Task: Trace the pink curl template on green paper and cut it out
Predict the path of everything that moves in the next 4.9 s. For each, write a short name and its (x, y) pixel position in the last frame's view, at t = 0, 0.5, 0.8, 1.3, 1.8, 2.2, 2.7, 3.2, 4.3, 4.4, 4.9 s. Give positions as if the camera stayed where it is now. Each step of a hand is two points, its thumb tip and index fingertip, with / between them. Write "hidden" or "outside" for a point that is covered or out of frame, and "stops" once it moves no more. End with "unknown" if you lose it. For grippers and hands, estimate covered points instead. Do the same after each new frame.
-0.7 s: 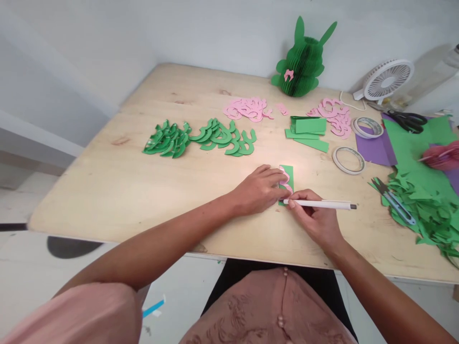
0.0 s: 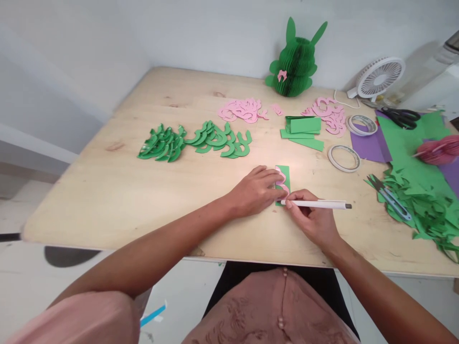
white pen: (316, 204) (317, 204) (318, 204) (320, 204) (322, 205) (324, 211) (316, 214) (328, 205) (316, 205) stops
left hand: (281, 195)/(285, 198) (281, 196)/(285, 198) (281, 196)/(285, 198) (280, 195)/(286, 198) (279, 195)/(286, 197) (280, 197)/(289, 191) (279, 195)/(289, 185) stops
right hand: (288, 203)/(287, 205) (289, 203)/(288, 205) (290, 202)/(289, 206) (293, 202)/(292, 204) (293, 201)/(290, 202) (294, 203)/(288, 197) (291, 203)/(284, 195) (296, 198)/(288, 195) (287, 203)/(286, 205) stops

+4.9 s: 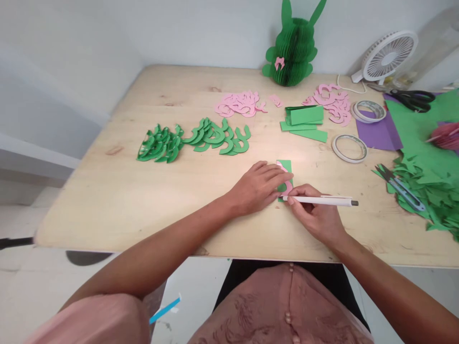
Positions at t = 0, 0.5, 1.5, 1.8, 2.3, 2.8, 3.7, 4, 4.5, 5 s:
left hand: (281, 191)/(291, 180) (282, 190)/(290, 180) (281, 191)/(290, 180) (283, 191)/(290, 181) (281, 191)/(291, 181) (281, 191)/(291, 181) (282, 192)/(288, 188) stops

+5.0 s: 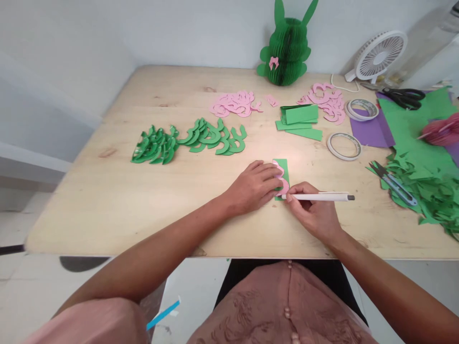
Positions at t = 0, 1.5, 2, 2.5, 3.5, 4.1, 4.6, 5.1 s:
white pen: (317, 197) (321, 196) (322, 195) (322, 194) (326, 192) (326, 191) stops
right hand: (288, 197)/(287, 199) (292, 197)/(291, 198) (293, 196)/(293, 198) (295, 196)/(294, 197) (297, 193)/(297, 196) (298, 194)/(298, 197) (299, 191)/(299, 195) (300, 189)/(300, 193)

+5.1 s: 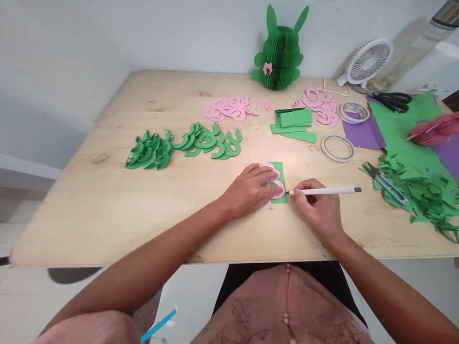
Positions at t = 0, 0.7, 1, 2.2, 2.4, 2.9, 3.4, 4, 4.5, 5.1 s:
white pen: (323, 191) (325, 191) (324, 192) (318, 195) (317, 196) (314, 198) (310, 200) (320, 195) (318, 198) (323, 187)
left hand: (272, 192)/(281, 194) (272, 192)/(281, 194) (273, 192)/(281, 194) (275, 193)/(281, 195) (275, 193)/(281, 195) (276, 194)/(280, 194) (275, 193)/(280, 194) (274, 193)/(281, 194) (272, 193)/(285, 178) (272, 193)/(283, 177)
right hand: (295, 192)/(295, 195) (297, 191)/(296, 194) (296, 192)/(296, 196) (289, 196)/(289, 200) (288, 196)/(288, 201) (284, 198)/(284, 201) (282, 201)/(281, 201) (289, 195)/(289, 199) (291, 193)/(286, 187) (296, 187)/(290, 187)

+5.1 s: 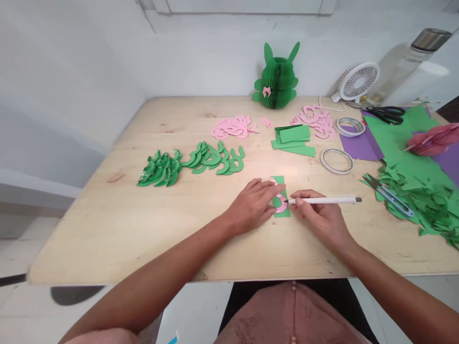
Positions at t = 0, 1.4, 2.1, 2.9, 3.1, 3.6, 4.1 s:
white pen: (323, 201) (311, 191) (311, 191) stops
right hand: (297, 200)/(292, 200) (288, 193)/(286, 197) (288, 193)/(286, 197) (284, 195)/(281, 195) stops

